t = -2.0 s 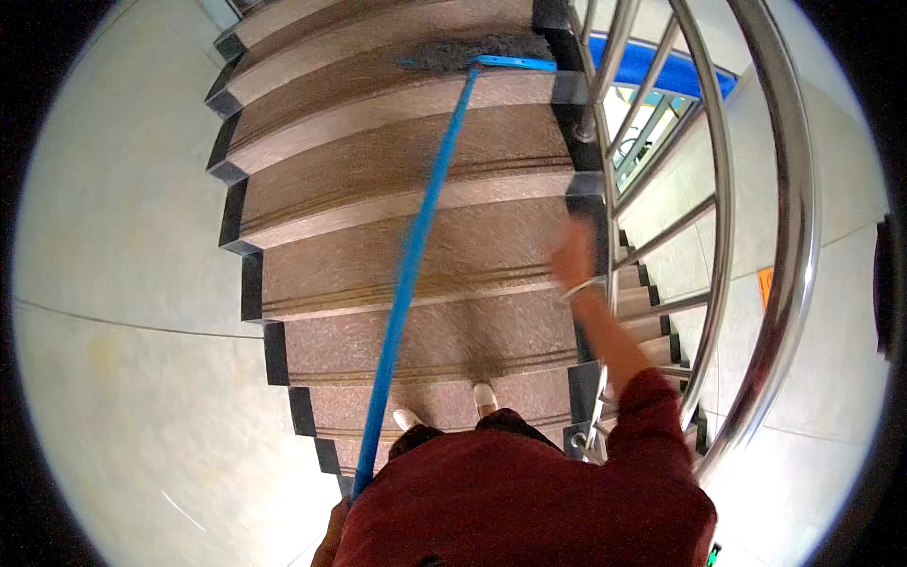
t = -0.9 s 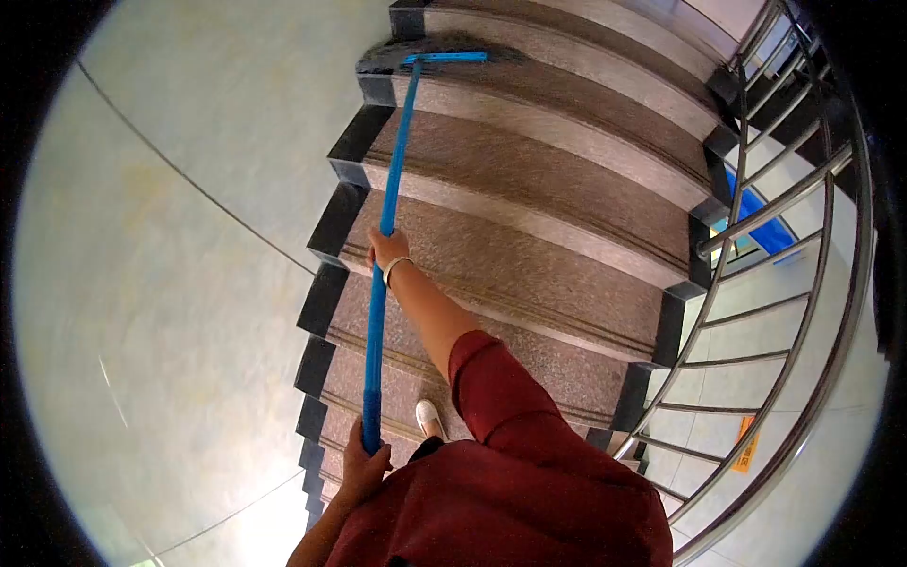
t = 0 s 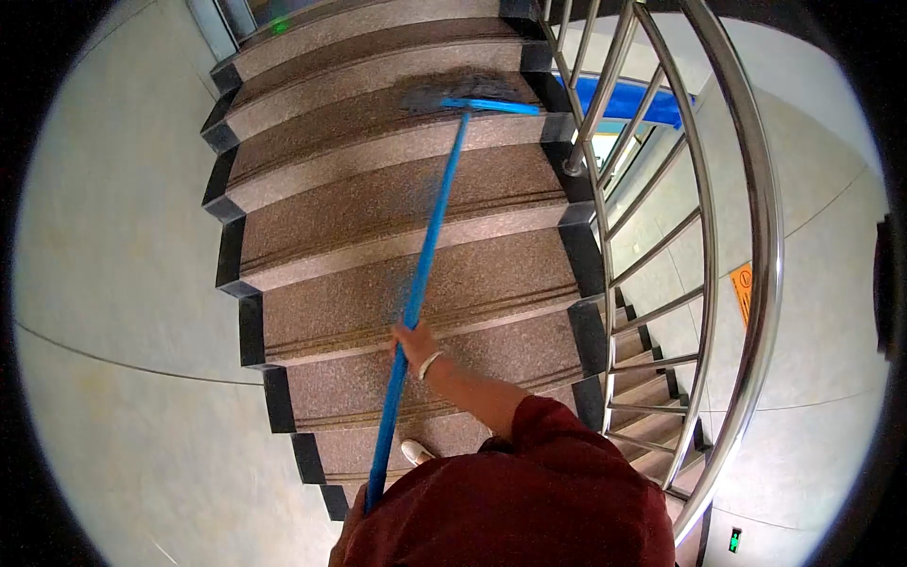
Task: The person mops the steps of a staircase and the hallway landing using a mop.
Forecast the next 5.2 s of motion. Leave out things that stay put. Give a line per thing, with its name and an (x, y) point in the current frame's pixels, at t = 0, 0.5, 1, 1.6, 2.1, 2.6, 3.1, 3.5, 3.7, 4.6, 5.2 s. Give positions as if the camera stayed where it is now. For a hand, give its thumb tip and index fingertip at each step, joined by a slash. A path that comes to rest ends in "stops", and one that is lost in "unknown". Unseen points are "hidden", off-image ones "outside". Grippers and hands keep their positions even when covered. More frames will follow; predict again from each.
blue-handled mop: (427, 258) (478, 236) (382, 332) (253, 395) (259, 388) (403, 356) (469, 351) (473, 356) (469, 361) (368, 505) (294, 493)
left hand: (383, 502)/(362, 471) (404, 476)/(383, 443) outside outside outside outside (394, 553)/(388, 548) (410, 549)/(403, 544) (408, 546)/(401, 542) outside outside
right hand: (394, 326)/(399, 342) (457, 241)/(456, 256) (362, 384)/(368, 393) (259, 421)/(264, 426) (258, 428)/(267, 441) (371, 402)/(375, 412) (454, 353)/(463, 360) (459, 359)/(468, 367) (455, 365)/(464, 374) (360, 525)/(365, 530) (294, 486)/(301, 492)

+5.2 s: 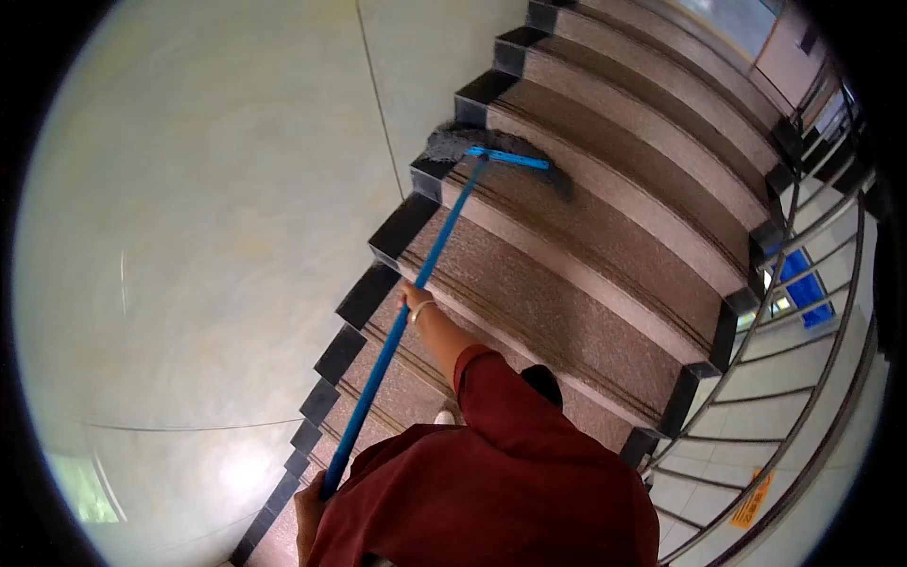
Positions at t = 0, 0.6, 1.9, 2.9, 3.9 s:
blue-handled mop: (421, 281) hidden (603, 383) (582, 424) (496, 453)

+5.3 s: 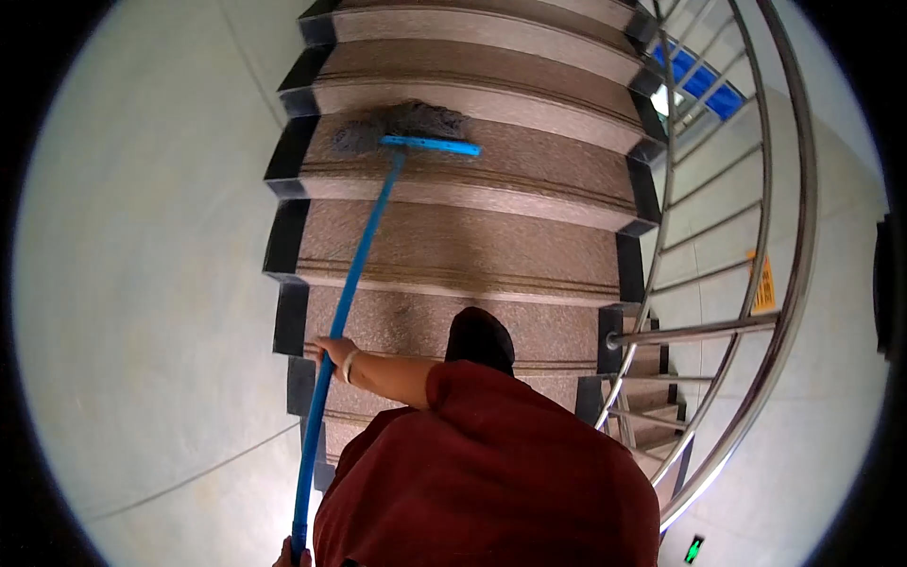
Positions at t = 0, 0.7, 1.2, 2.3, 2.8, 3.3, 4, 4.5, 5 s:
blue-handled mop: (343, 309) (559, 265) (501, 297) (287, 378) (278, 390) (376, 380) (534, 355) (516, 389) (508, 413)
left hand: (305, 548)/(301, 543) (389, 414)/(380, 387) (320, 471)/(311, 466) outside outside outside (323, 492)/(318, 494) (346, 522)/(341, 524) (379, 543)/(373, 546)
right hand: (315, 338)/(324, 351) (534, 256)/(532, 268) (494, 279)/(494, 287) (284, 382)/(287, 388) (271, 394)/(274, 402) (345, 387)/(347, 399) (515, 344)/(519, 353) (519, 358)/(524, 367) (509, 394)/(510, 397)

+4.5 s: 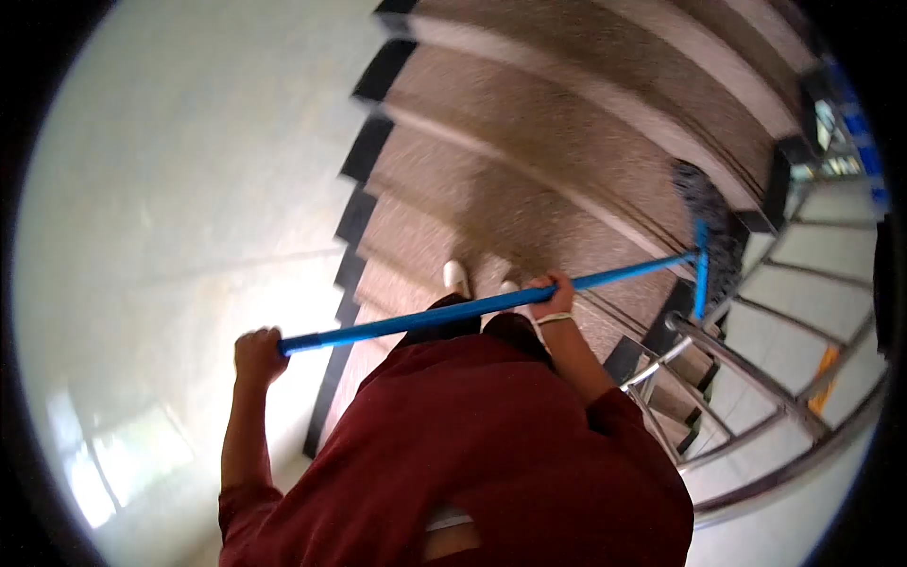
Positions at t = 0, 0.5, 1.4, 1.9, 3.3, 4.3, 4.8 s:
blue-handled mop: (524, 298) (512, 323) (363, 352) (336, 354) (425, 363) (420, 354) (468, 349)
left hand: (280, 346)/(274, 346) (319, 386)/(313, 386) (289, 463)/(286, 464) (310, 495)/(308, 496) (273, 377)/(270, 378) (251, 362)/(251, 364) (286, 326)/(284, 321)
right hand: (553, 269)/(554, 282) (529, 304)/(528, 308) (356, 347)/(357, 352) (338, 353)/(337, 360) (455, 336)/(451, 344) (431, 331)/(431, 338) (507, 324)/(503, 336)

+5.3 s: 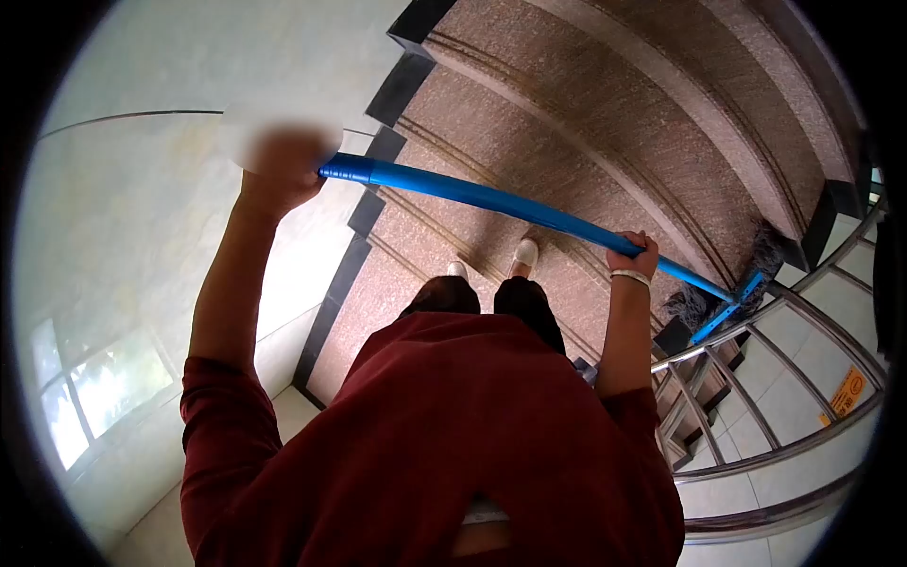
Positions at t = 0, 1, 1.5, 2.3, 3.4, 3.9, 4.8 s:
blue-handled mop: (567, 224) (401, 276) (319, 290) (321, 266) (441, 312) (494, 318) (429, 325)
left hand: (315, 160)/(312, 157) (260, 333)/(256, 333) (260, 423)/(258, 425) (214, 385)/(211, 390) (246, 292)/(242, 296) (273, 269)/(270, 269) (311, 305)/(309, 306)
right hand: (645, 232)/(644, 239) (408, 258)/(409, 265) (314, 290)/(314, 297) (310, 257)/(311, 264) (456, 288)/(448, 292) (521, 289)/(517, 297) (501, 316)/(497, 324)

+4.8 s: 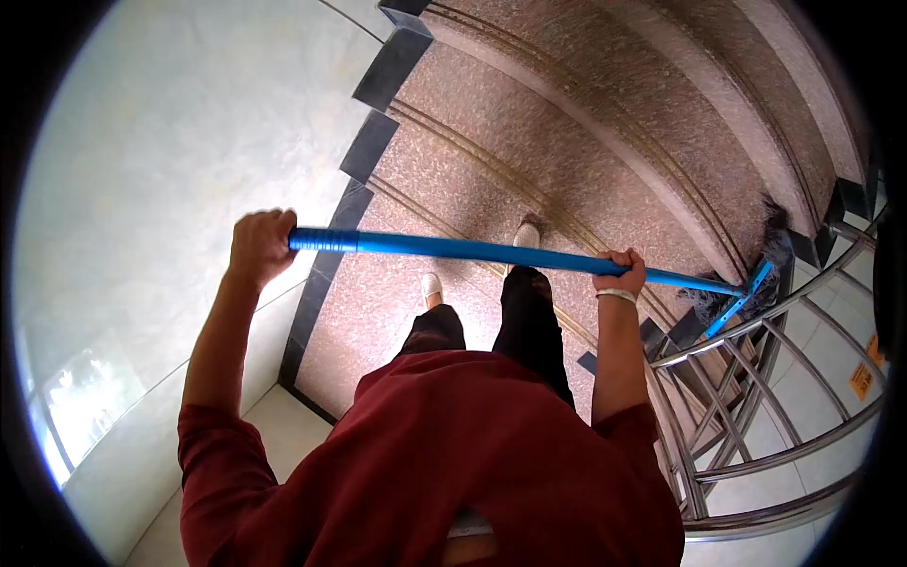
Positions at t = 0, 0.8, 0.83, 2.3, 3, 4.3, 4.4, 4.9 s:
blue-handled mop: (546, 259) (350, 327) (344, 326) (453, 351) (402, 355) (383, 402) (406, 414) (459, 446)
left hand: (291, 233)/(285, 233) (261, 431)/(258, 434) (264, 437)/(261, 439) (258, 359)/(252, 361) (232, 373)/(229, 378) (222, 446)/(220, 452) (232, 438)/(229, 445) (311, 460)/(307, 464)
right hand: (633, 249)/(631, 261) (353, 305)/(353, 312) (347, 306)/(347, 312) (497, 310)/(491, 317) (463, 306)/(459, 314) (388, 376)/(385, 381) (422, 382)/(421, 388) (503, 403)/(501, 411)

